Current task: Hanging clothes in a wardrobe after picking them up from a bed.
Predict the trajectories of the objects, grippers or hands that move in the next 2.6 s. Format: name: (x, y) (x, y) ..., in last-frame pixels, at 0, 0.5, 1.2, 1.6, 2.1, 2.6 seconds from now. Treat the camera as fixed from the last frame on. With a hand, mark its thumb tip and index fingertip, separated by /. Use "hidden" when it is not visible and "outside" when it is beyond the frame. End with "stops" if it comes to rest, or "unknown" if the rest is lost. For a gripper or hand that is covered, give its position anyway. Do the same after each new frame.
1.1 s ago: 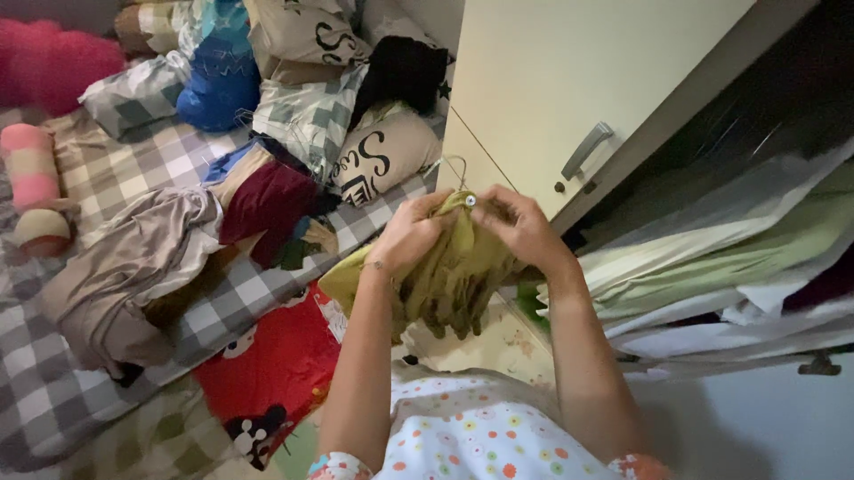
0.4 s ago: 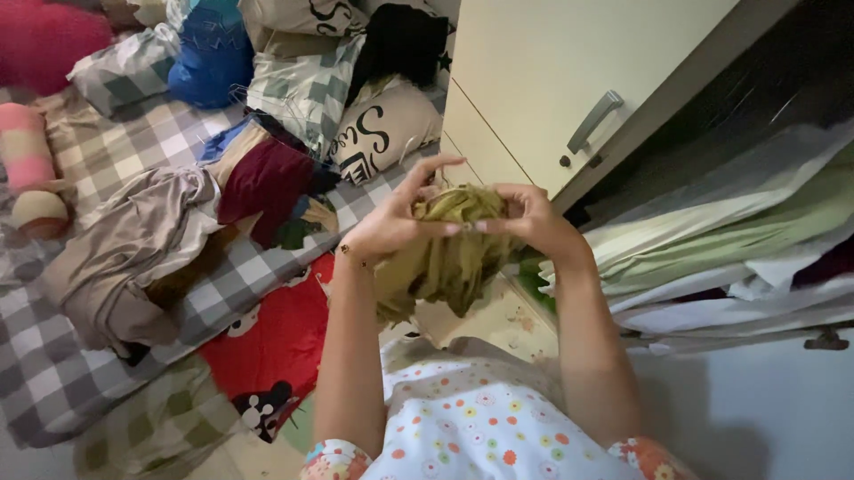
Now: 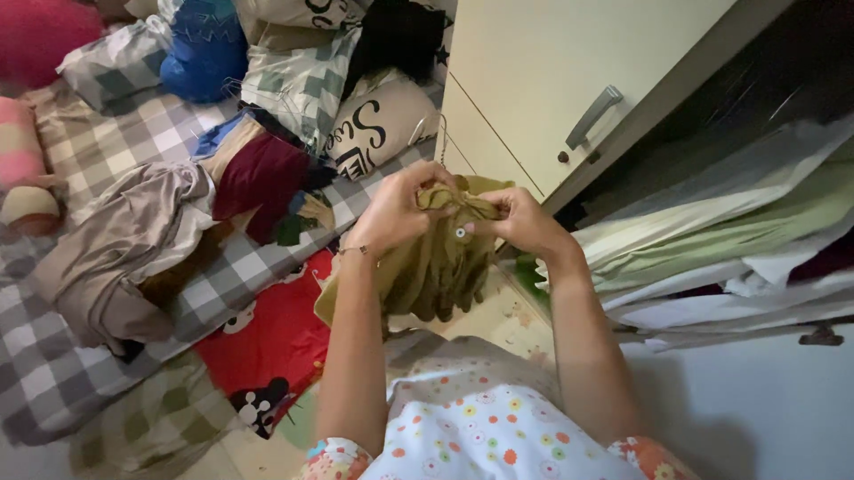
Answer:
left hand: (445, 212)/(450, 188) (457, 219)/(445, 203) (467, 206)/(456, 200) (474, 199)/(459, 181) (480, 192)/(449, 155) (454, 208)/(450, 162)
right hand: (466, 231)/(462, 215) (472, 235)/(465, 222) (482, 246)/(468, 224) (474, 216)/(471, 206) (477, 206)/(466, 197) (479, 208)/(471, 200)

